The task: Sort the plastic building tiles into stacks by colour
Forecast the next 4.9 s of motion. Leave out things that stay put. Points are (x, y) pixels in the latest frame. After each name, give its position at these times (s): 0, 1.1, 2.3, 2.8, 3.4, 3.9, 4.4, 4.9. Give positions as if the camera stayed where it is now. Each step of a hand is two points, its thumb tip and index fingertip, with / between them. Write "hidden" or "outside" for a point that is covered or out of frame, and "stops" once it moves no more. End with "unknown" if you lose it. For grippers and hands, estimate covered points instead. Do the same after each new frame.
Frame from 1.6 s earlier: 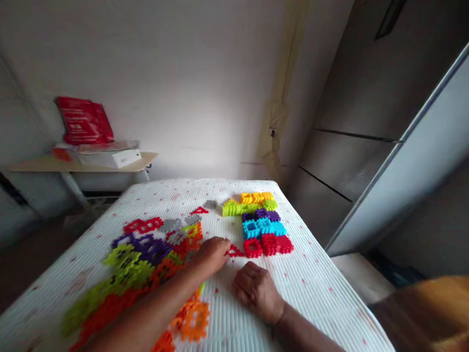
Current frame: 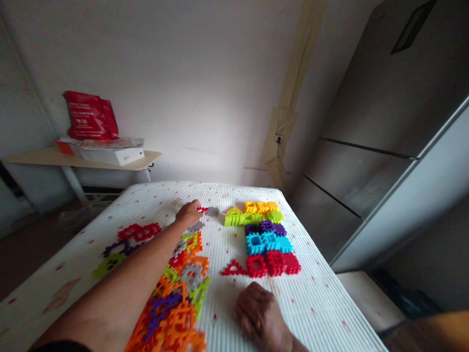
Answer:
red triangle tile: (202, 209) (240, 268) (233, 267) stops
red square frame tile: (130, 233) (130, 233) hidden hidden (155, 225) (163, 232) (155, 239) (147, 244)
left hand: (204, 212)/(199, 210) (231, 270)/(236, 268) (151, 231)/(152, 221) unknown
right hand: (238, 309)/(239, 320) (240, 318)/(238, 327) (236, 321)/(235, 328) (236, 318)/(238, 329) (234, 318)/(237, 330) (234, 316)/(238, 328) (231, 319)/(235, 329) (213, 278)/(208, 276)

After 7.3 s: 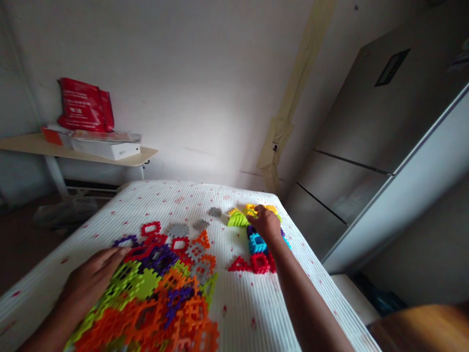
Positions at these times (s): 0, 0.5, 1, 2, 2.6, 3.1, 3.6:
lime green square frame tile: hidden hidden hidden hidden (206, 241) (225, 244) (222, 243)

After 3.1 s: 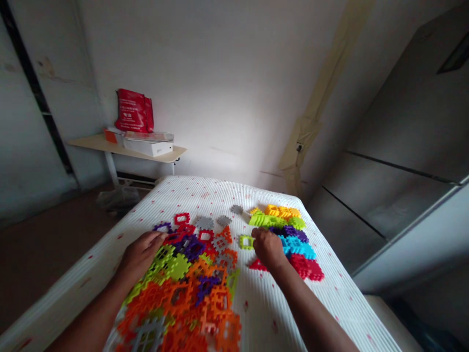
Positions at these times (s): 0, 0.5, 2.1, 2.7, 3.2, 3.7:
lime green square frame tile: (246, 242) (243, 241) (273, 222) stops
right hand: (259, 240)/(254, 239) (242, 245)/(249, 239) (274, 222)/(278, 217) (283, 215)/(281, 212) (275, 218)/(279, 216) unknown

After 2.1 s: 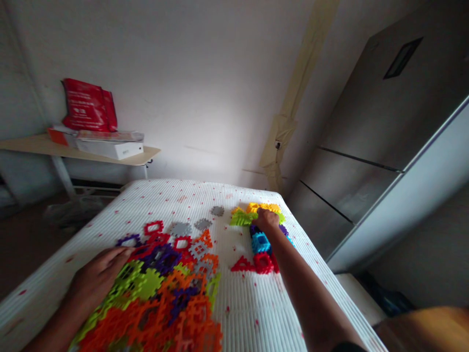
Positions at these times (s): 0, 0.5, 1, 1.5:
right hand: (255, 220)/(259, 215) (264, 212)/(262, 209) (256, 216)/(260, 213) unknown

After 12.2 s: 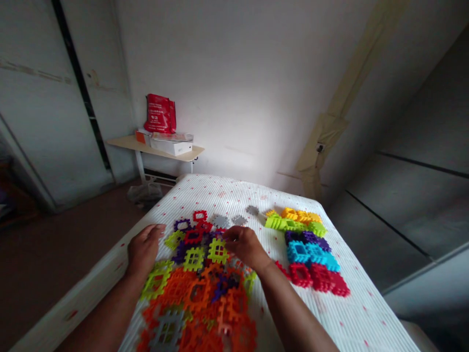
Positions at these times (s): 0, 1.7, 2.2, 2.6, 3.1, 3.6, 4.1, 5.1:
lime green window tile: (218, 251) (291, 225) hidden hidden hidden hidden hidden hidden
lime green window tile: (193, 259) (193, 259) (193, 259) (193, 259) (194, 260) (193, 261) (253, 237) (272, 224)
right hand: (229, 246)/(223, 240) (289, 223)/(298, 218) (303, 220)/(312, 217) (292, 216)/(293, 213) (200, 266)/(200, 252) (203, 263)/(196, 252) (258, 230)/(249, 229) (271, 230)/(277, 223)

